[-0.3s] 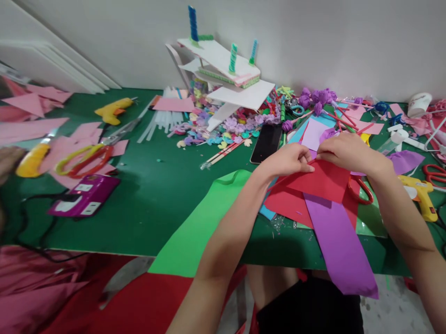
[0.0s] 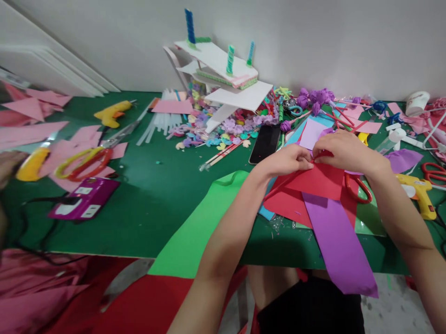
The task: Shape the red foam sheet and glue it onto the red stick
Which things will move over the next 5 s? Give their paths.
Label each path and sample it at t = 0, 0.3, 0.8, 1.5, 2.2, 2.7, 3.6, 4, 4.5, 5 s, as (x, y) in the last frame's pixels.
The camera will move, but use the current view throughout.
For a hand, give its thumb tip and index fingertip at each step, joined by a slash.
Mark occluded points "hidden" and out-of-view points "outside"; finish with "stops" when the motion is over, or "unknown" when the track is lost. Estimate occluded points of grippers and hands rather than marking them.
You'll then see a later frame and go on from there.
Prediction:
red sheet rolled into a stick: (315, 179) (314, 177) (314, 175) (315, 172) (319, 167) (300, 117) (308, 105) (319, 114) (331, 123) (330, 127)
green and white glue bottle: (387, 144) (387, 144) (387, 144) (387, 144) hidden hidden (345, 146) (347, 143) (359, 148) (349, 150)
left hand: (315, 168)/(307, 169) (318, 169)/(309, 173) (319, 171)/(311, 173) (324, 173)/(317, 173) (325, 169)/(321, 171) (307, 123)/(304, 119) (309, 120)/(312, 106) (319, 129)/(324, 114) (334, 139)/(341, 125) (327, 138)/(340, 124)
right hand: (318, 156)/(317, 158) (320, 157)/(320, 160) (322, 157)/(325, 161) (325, 157)/(326, 162) (335, 142)/(331, 143) unknown

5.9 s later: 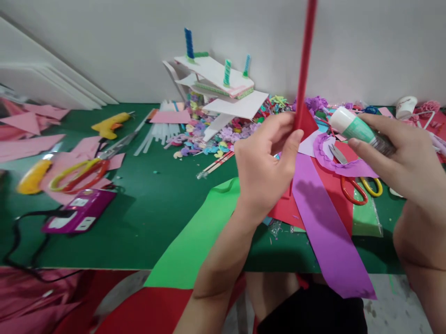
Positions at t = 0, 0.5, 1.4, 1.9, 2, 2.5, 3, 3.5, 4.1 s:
red sheet rolled into a stick: (302, 121) (306, 120) (300, 119) (303, 120) (303, 120) (302, 119) (308, 125) (315, 128) (318, 130)
green and white glue bottle: (361, 133) (345, 153) (365, 134) (357, 151) (356, 149) (357, 147) (389, 135) (358, 159) (368, 148)
left hand: (305, 134)/(306, 120) (311, 135)/(309, 126) (303, 129)/(303, 122) (310, 133)/(308, 125) (307, 132)/(306, 123) (307, 131)/(305, 121) (313, 135)/(312, 123) (320, 141)/(324, 127) (323, 143)/(328, 129)
right hand: (350, 142)/(344, 131) (343, 164)/(340, 147) (358, 139)/(367, 123) (352, 155)/(352, 139) (352, 154)/(354, 138) (354, 153)/(355, 136) (380, 144)/(386, 118) (352, 169)/(345, 149) (353, 159)/(363, 134)

